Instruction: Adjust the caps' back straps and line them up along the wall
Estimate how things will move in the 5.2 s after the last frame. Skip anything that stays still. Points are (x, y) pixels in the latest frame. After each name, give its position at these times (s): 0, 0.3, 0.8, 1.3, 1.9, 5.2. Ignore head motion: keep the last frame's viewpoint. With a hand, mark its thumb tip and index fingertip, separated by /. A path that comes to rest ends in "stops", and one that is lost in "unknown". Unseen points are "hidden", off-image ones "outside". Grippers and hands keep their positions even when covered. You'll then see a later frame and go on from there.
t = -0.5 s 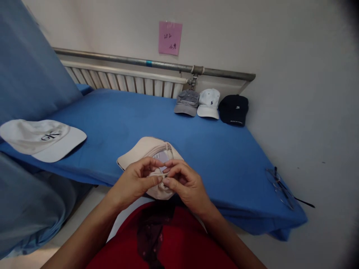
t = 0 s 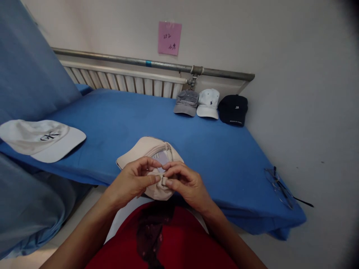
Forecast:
left hand: (163, 175)/(160, 166) (163, 176)/(161, 168) (162, 175)/(160, 169) (156, 172)/(155, 167) (154, 183)/(157, 177) unknown
right hand: (165, 181)/(165, 178) (163, 181)/(164, 178) (162, 178)/(167, 176) (166, 179)/(165, 171) (166, 190)/(161, 181) (178, 153)/(178, 153)

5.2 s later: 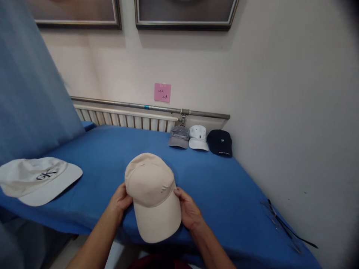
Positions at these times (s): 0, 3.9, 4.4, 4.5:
beige baseball cap: (153, 194) (145, 205) (135, 179) (134, 175)
right hand: (173, 188)/(173, 189) (158, 176)/(155, 176) (162, 171)/(159, 175) (161, 173)/(158, 173)

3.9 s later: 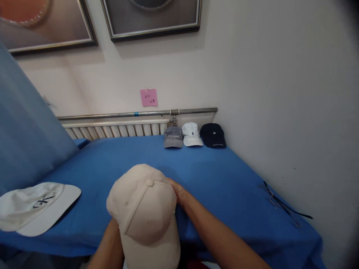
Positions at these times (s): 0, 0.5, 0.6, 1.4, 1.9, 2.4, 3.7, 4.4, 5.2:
beige baseball cap: (146, 213) (133, 189) (131, 184) (140, 176) (150, 185) (152, 188) (151, 189) (151, 194) (151, 195)
right hand: (156, 181)/(153, 182) (158, 175)/(156, 180) (158, 178)/(155, 178) (161, 179)/(160, 172) (167, 170)/(164, 171) (166, 169)/(162, 170) (166, 170)/(163, 171) (167, 168)/(162, 168) (170, 166)/(161, 168)

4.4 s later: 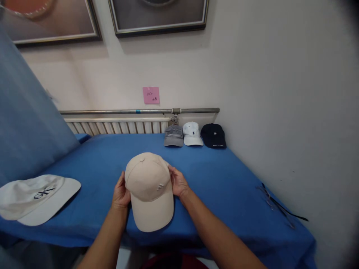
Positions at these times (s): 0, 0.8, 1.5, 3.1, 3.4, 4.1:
beige baseball cap: (150, 190) (150, 191) (153, 190) (165, 173) (166, 172) (133, 147)
left hand: (126, 173)/(129, 168) (124, 173)/(126, 169) (132, 173)/(136, 171) (146, 182)/(148, 180) (149, 189)/(151, 184) (127, 166)/(126, 162)

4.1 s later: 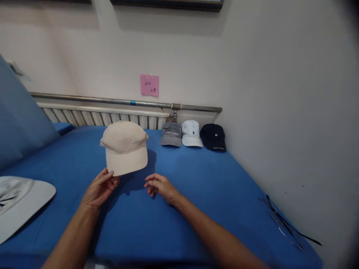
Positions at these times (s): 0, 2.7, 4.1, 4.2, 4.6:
beige baseball cap: (126, 147) (150, 131) stops
white cap with CK logo: (17, 203) hidden outside outside (51, 169)
left hand: (117, 172)/(115, 167) (145, 142)/(141, 139) (6, 222)/(14, 215) (8, 221)/(15, 213) (67, 209)/(59, 211)

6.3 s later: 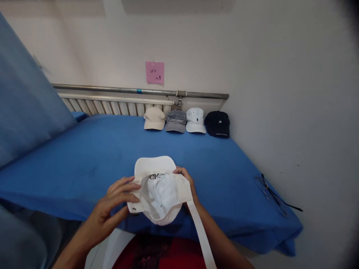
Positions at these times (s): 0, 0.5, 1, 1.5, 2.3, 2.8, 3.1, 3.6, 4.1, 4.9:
left hand: (131, 207)/(130, 197) (136, 198)/(140, 193) (147, 190)/(148, 192) (143, 196)/(145, 201) (144, 201)/(140, 207) (145, 201)/(142, 209) (147, 202)/(145, 209) (150, 203)/(145, 210) (153, 205)/(148, 211) (151, 194)/(154, 204)

